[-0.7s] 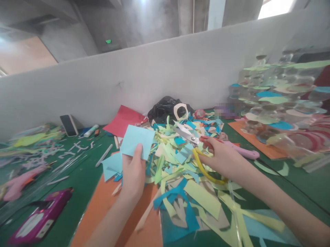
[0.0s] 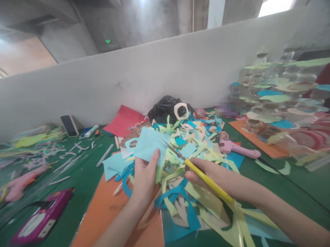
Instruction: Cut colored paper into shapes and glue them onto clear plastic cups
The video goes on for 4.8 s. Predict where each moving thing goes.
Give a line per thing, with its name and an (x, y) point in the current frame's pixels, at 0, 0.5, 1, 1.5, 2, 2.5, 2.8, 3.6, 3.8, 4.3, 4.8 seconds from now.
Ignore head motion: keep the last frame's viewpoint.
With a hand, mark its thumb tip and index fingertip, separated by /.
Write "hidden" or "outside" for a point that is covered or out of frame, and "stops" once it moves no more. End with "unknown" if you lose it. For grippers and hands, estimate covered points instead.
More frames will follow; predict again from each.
light blue paper piece: (152, 145) (151, 146) (154, 146) (158, 149) (156, 147) (158, 146) (157, 147) stops
left hand: (157, 147)/(151, 138) (159, 149)/(151, 141) (160, 152)/(159, 150) (163, 153)/(163, 154) (158, 148)/(157, 152) (158, 149)/(150, 162) (161, 149)/(156, 159) (159, 151)/(160, 153) (159, 150)/(160, 152) (160, 150)/(156, 159) unknown

